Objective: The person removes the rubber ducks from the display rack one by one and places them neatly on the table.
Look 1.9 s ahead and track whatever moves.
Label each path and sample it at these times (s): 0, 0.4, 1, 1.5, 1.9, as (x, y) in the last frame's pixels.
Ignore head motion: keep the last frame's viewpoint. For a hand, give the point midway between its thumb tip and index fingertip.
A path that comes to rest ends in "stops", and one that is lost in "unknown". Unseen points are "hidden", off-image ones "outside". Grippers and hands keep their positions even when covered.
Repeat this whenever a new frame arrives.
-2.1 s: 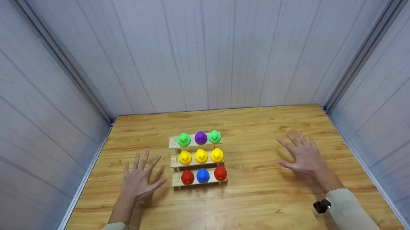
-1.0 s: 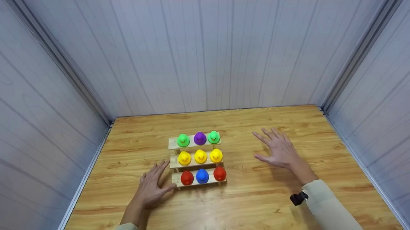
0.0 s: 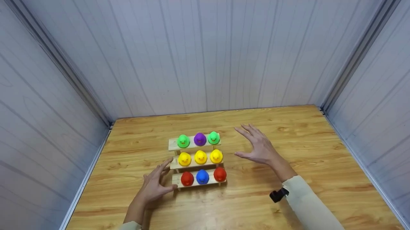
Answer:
right hand: (233, 139) (227, 137) (216, 130) (211, 133) (210, 136)

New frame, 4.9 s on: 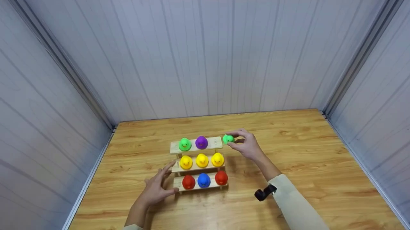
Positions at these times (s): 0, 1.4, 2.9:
green rubber duck: (228, 139) (243, 143) (241, 154)
right hand: (225, 138) (239, 142) (238, 153)

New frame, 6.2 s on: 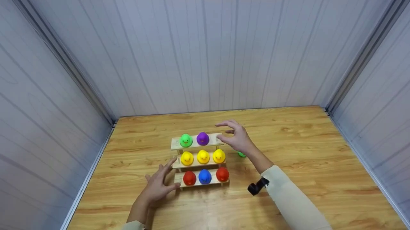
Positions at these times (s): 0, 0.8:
right hand: (214, 129) (201, 134)

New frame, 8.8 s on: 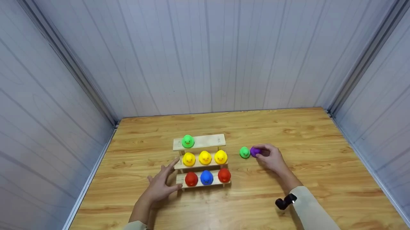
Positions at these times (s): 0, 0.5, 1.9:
right hand: (253, 151) (255, 146) (232, 135)

